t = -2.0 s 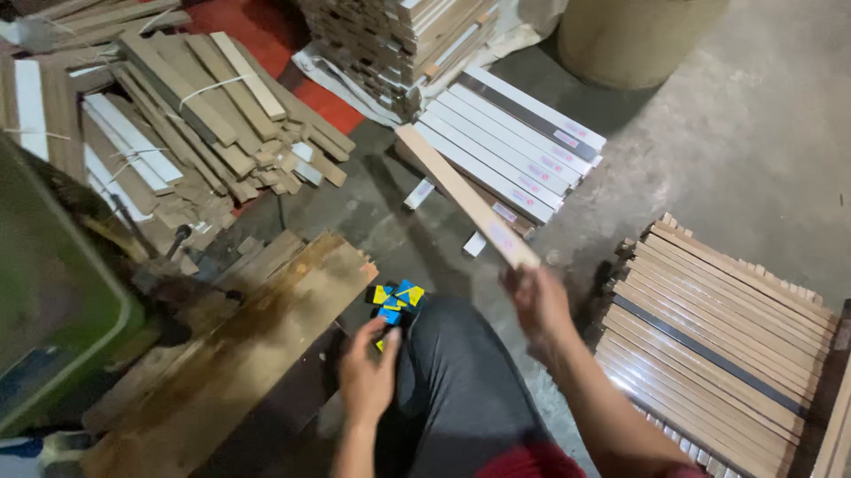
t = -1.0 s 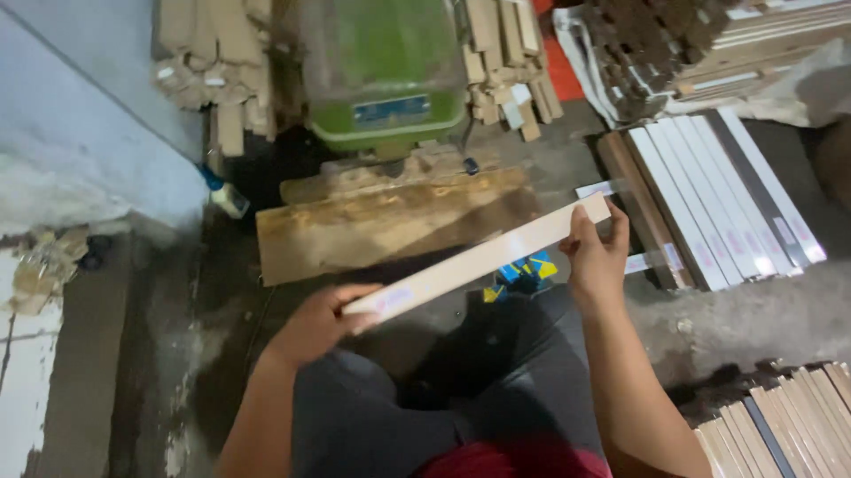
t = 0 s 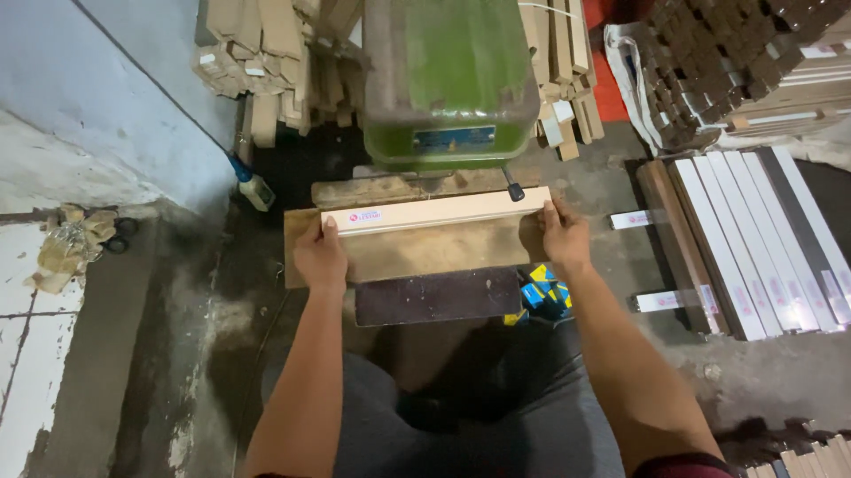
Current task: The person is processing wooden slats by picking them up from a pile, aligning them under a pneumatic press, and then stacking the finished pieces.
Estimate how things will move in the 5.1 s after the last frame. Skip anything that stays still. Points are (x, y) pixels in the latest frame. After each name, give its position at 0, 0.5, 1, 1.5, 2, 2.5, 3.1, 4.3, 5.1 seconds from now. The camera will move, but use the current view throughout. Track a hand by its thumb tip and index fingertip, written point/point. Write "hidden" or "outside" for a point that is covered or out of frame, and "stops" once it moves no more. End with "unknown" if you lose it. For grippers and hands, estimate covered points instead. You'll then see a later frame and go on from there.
light wooden slat with pink logo sticker: (436, 211) (431, 205) (432, 203) (433, 206) (593, 319) outside (764, 471) (725, 316) (486, 270)
left hand: (336, 225)/(333, 222) (331, 215)/(321, 216) (327, 214)/(322, 212) (328, 216)/(321, 215) (477, 270)/(465, 264) (738, 437)/(728, 417) (658, 353)/(648, 332) (633, 212)/(620, 199) (356, 266)/(342, 259)
right hand: (543, 203)/(544, 200) (545, 201)/(540, 203) (541, 200)/(539, 197) (543, 202)/(542, 198) (732, 387)/(732, 384) outside outside (824, 432)/(826, 434) (617, 289)/(619, 285)

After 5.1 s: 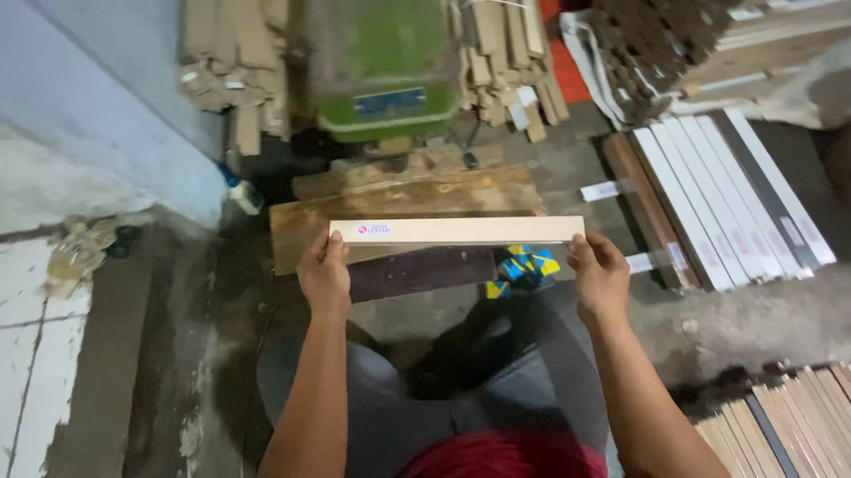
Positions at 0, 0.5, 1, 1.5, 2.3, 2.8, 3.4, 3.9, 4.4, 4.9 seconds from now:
light wooden slat with pink logo sticker: (456, 230) (409, 202) (401, 186) (398, 183) (393, 183) (392, 183) (399, 182) stops
press feed handle with black knobs: (471, 158) (471, 158) (471, 158) (471, 158) (471, 158) (471, 158) (441, 137) (455, 121) (459, 122) (446, 103)
left hand: (338, 236)/(326, 234) (312, 226)/(304, 223) (305, 209)/(305, 213) (304, 202)/(301, 203) (392, 198)/(386, 176) (389, 193)/(388, 180) (376, 198)/(387, 178) (388, 192)/(385, 180) (384, 192)/(385, 182) (374, 197)/(385, 181)
right hand: (575, 235)/(579, 233) (508, 187)/(510, 187) (503, 171)/(504, 172) (507, 170)/(502, 172) (474, 144)/(472, 172) (451, 132)/(446, 143) (455, 24)/(446, 18) (472, 137)/(466, 122) (473, 136)/(468, 123) (465, 59)/(463, 53)

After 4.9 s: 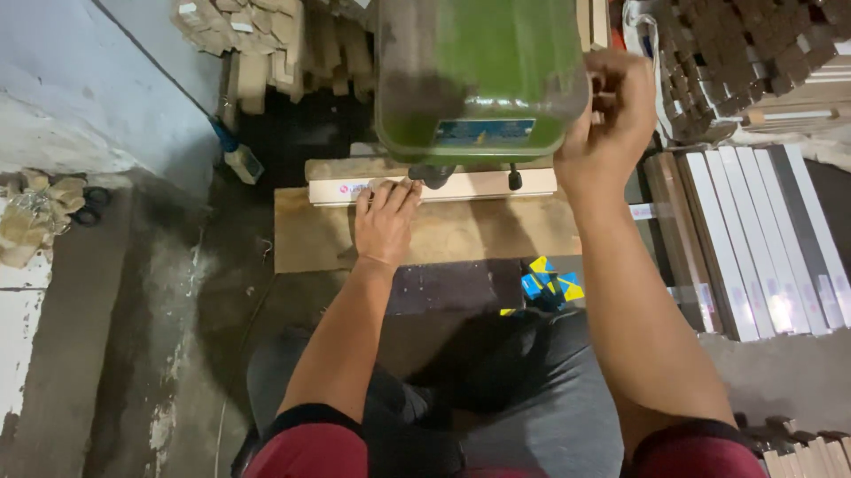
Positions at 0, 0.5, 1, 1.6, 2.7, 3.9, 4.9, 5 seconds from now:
light wooden slat with pink logo sticker: (432, 187) (432, 187) (432, 190) (441, 187) (487, 185) (482, 183) (489, 186) (489, 186)
press feed handle with black knobs: (548, 141) (565, 134) (530, 181) (530, 181) (530, 181) (530, 181) (553, 159) (554, 158)
left hand: (401, 201)/(417, 185) (404, 204)/(419, 184) (417, 203)/(419, 186) (327, 198)/(321, 203) (378, 199)/(371, 192) (421, 199)/(419, 185) stops
right hand: (585, 86)/(581, 73) (556, 73)/(553, 72) (555, 179)/(557, 169) (558, 187)/(556, 187) (593, 187)/(602, 188) (506, 105)/(497, 112) (562, 185)/(554, 160) (561, 185)/(554, 159)

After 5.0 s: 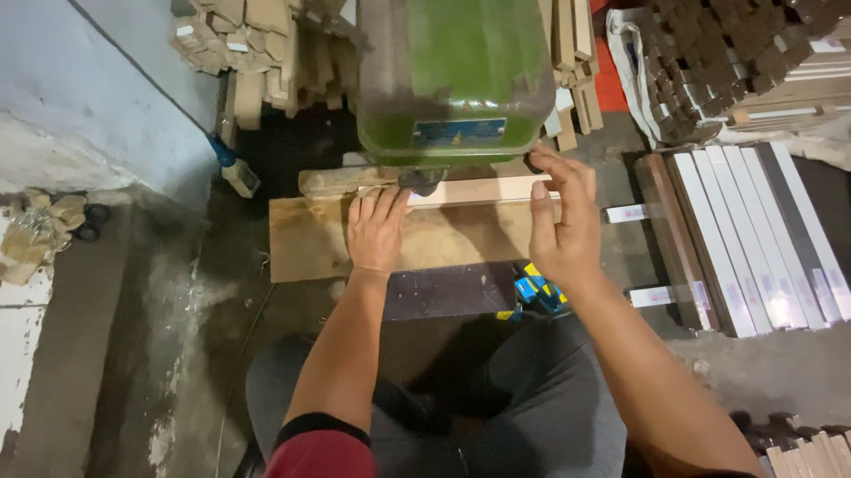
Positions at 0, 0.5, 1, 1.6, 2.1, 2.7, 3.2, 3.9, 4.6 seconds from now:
light wooden slat with pink logo sticker: (477, 191) (476, 191) (475, 189) (477, 191) (478, 189) (519, 195) (524, 189) stops
press feed handle with black knobs: (535, 161) (539, 151) (507, 180) (517, 182) stops
right hand: (540, 185)/(533, 160) (544, 159)/(536, 148) (555, 56)/(549, 58) (527, 138)/(522, 139) (588, 190)/(601, 182) (631, 195)/(628, 196) (629, 192)/(630, 194) (588, 174)/(614, 163) (493, 142)/(490, 139)

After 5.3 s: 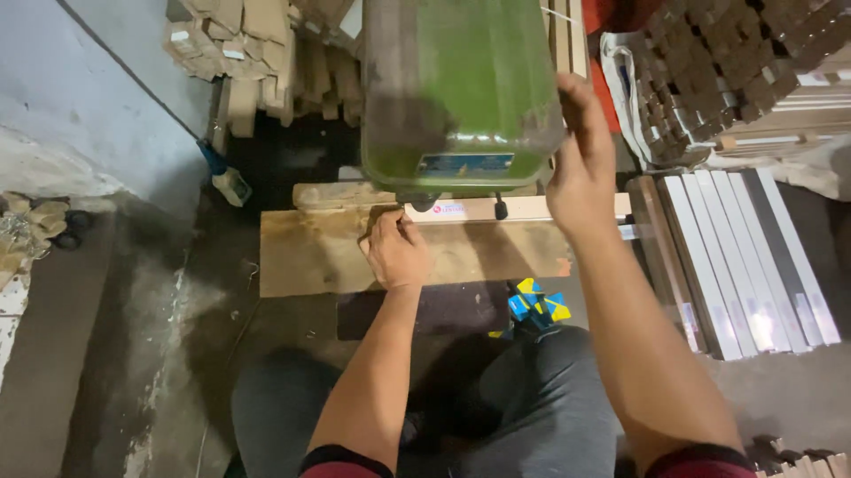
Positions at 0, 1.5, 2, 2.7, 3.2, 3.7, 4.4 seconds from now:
light wooden slat with pink logo sticker: (517, 208) (522, 211) (522, 210) (515, 218) (376, 225) (363, 214) (361, 215)
press feed handle with black knobs: (500, 206) (519, 211) stops
left hand: (405, 222)/(406, 218) (406, 217)/(403, 223) (406, 219)/(403, 223) (397, 221)/(398, 223) (249, 245)/(243, 244) (241, 223)/(229, 224) (390, 227)/(391, 215)
right hand: (559, 120)/(554, 82) (560, 77)/(553, 82) (503, 171)/(512, 175) (628, 226)/(626, 226) (495, 223)/(496, 219) (481, 214)/(481, 222) (538, 198)/(523, 233)

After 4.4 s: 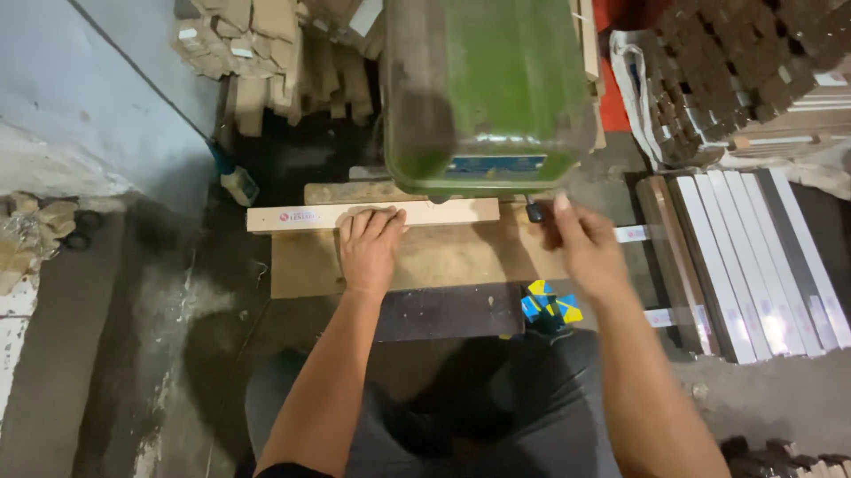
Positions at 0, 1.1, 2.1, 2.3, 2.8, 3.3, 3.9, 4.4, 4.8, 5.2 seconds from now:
light wooden slat with pink logo sticker: (374, 215) (373, 213) (375, 216) (376, 214) (378, 215) (375, 215) (378, 212) (320, 221) stops
press feed handle with black knobs: (533, 210) (528, 213) (571, 179) (511, 199) (541, 214) (536, 209) stops
left hand: (402, 228)/(404, 215) (385, 230)/(401, 212) (397, 229)/(407, 213) (399, 229)/(408, 214) (386, 233)/(407, 211) (403, 227)/(408, 212) (267, 210)/(216, 205) (215, 227)/(174, 220) (412, 229)/(411, 210) (410, 225)/(411, 210)
right hand: (556, 199)/(539, 234) (586, 61)/(562, 57) (572, 186)/(569, 167) (590, 151)/(594, 129) (561, 79)/(560, 57) (528, 158)/(523, 162) (492, 217)/(490, 215) (449, 220)/(449, 216) stops

